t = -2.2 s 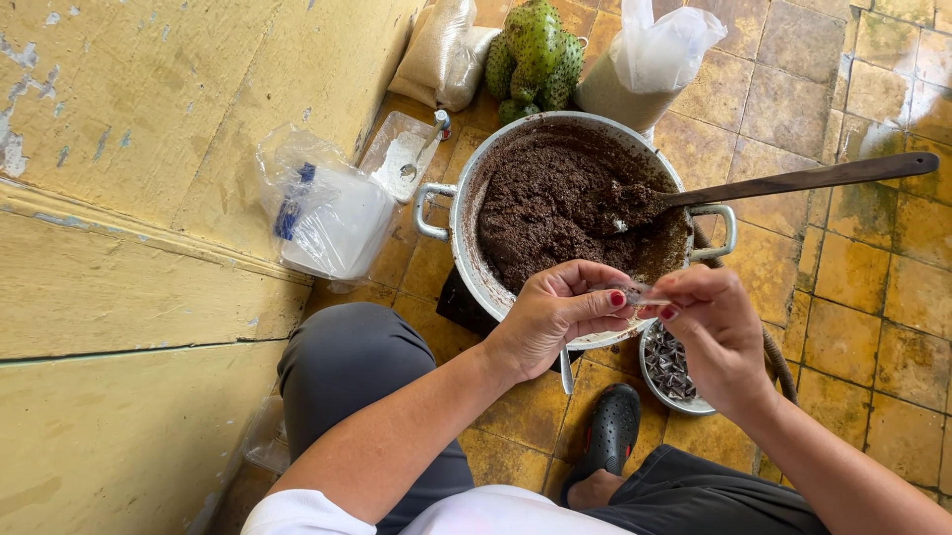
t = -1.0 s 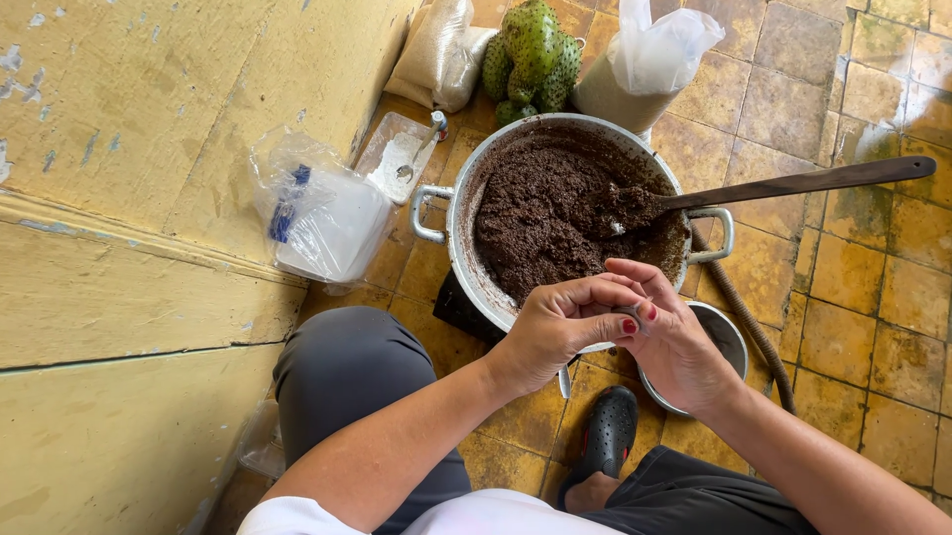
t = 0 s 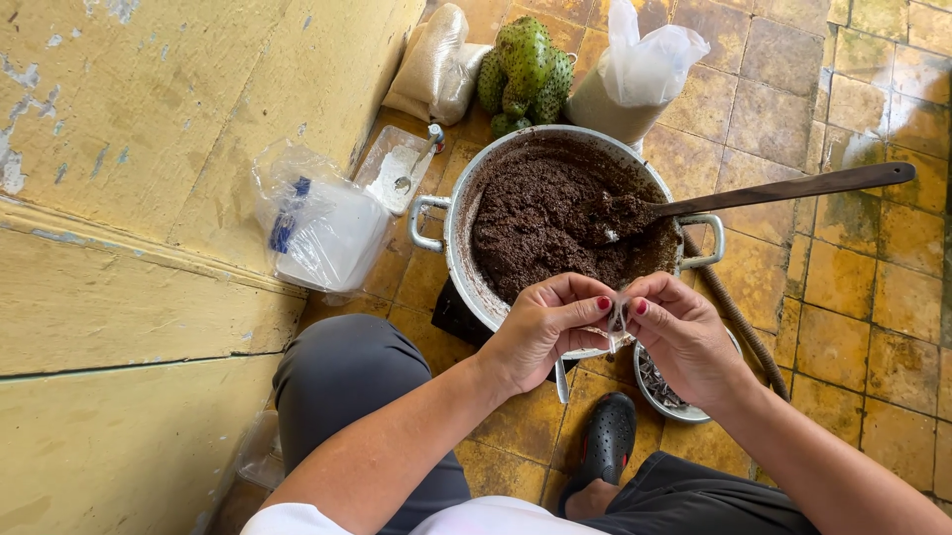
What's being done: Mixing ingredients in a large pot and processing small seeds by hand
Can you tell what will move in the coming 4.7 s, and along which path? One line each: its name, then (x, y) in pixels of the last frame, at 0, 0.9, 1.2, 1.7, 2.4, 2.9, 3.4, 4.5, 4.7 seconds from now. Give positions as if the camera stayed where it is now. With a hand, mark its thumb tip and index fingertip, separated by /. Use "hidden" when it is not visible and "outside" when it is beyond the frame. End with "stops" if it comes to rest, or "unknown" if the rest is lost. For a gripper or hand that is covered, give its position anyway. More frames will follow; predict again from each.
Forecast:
small brown sweet in clear plastic wrapper: (617, 311) (611, 291) stops
left hand: (606, 298)/(609, 293) (597, 283)/(599, 275) (599, 286)/(602, 275) (602, 287)/(605, 277) (608, 289)/(611, 281) (598, 280)/(592, 262) (607, 289)/(606, 272) stops
right hand: (631, 301)/(629, 299) (617, 307)/(618, 282) (621, 299)/(620, 277) (628, 295)/(627, 276) (626, 290)/(627, 278) (628, 284)/(618, 275) (629, 290)/(628, 282) (623, 289)/(619, 281) (634, 285)/(623, 273)

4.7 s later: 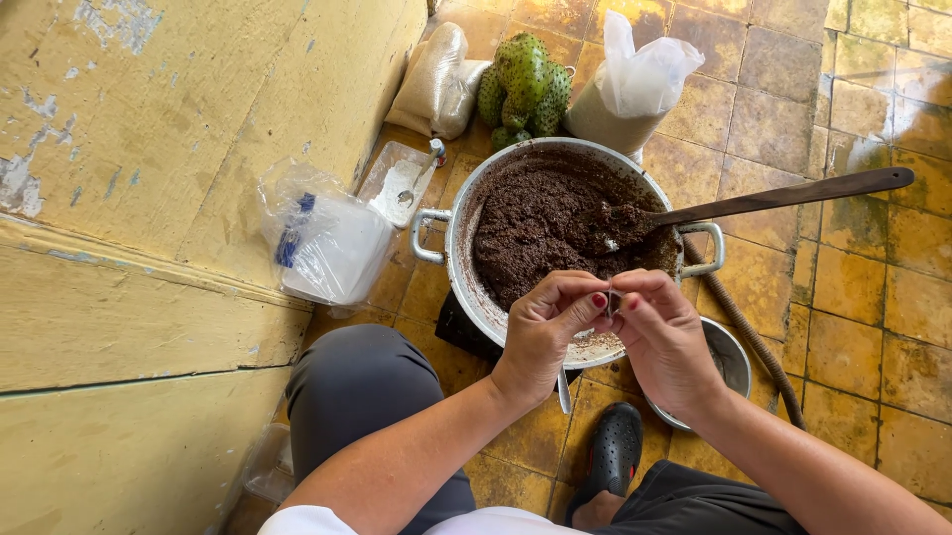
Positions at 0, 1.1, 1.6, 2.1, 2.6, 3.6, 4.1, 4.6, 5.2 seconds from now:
small brown sweet in clear plastic wrapper: (611, 300) (612, 303) (614, 303) (605, 283) (607, 289) (616, 302) (617, 302) (695, 283) hidden
left hand: (600, 297)/(605, 287) (604, 302)/(607, 290) (607, 301)/(610, 291) (582, 287)/(593, 271) (590, 292)/(596, 278) (608, 303)/(611, 289) (616, 306)/(618, 290) (575, 295)/(587, 276) (563, 292)/(570, 279)
right hand: (631, 296)/(620, 284) (621, 305)/(619, 295) (620, 305)/(619, 295) (625, 298)/(621, 270) (635, 290)/(620, 288) (622, 306)/(620, 293) (626, 306)/(626, 295) (731, 265)/(702, 254) (725, 401)/(728, 390)

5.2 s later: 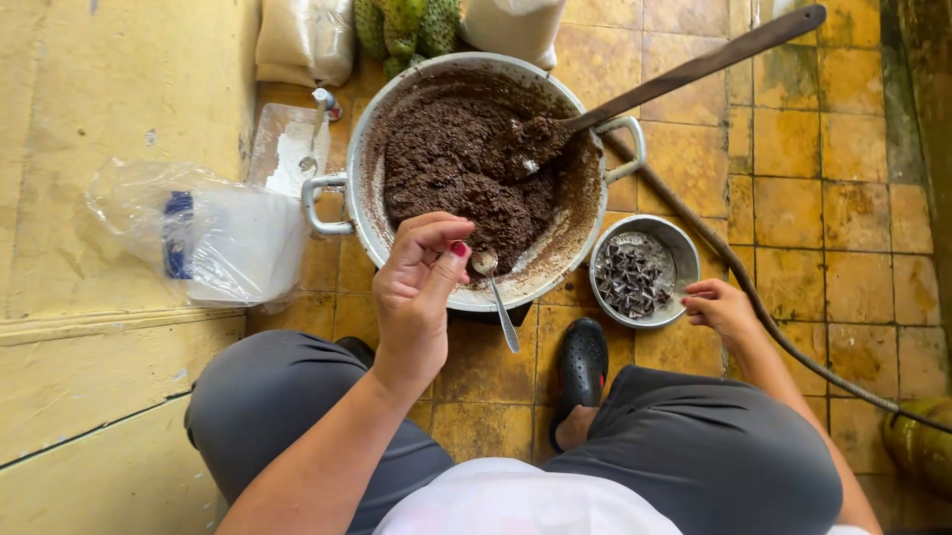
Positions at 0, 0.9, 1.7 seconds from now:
left hand: (466, 246)/(470, 230) (271, 257)/(337, 236) (286, 472)/(278, 459)
right hand: (685, 300)/(687, 289) (658, 274)/(645, 248) (562, 286)/(530, 287)

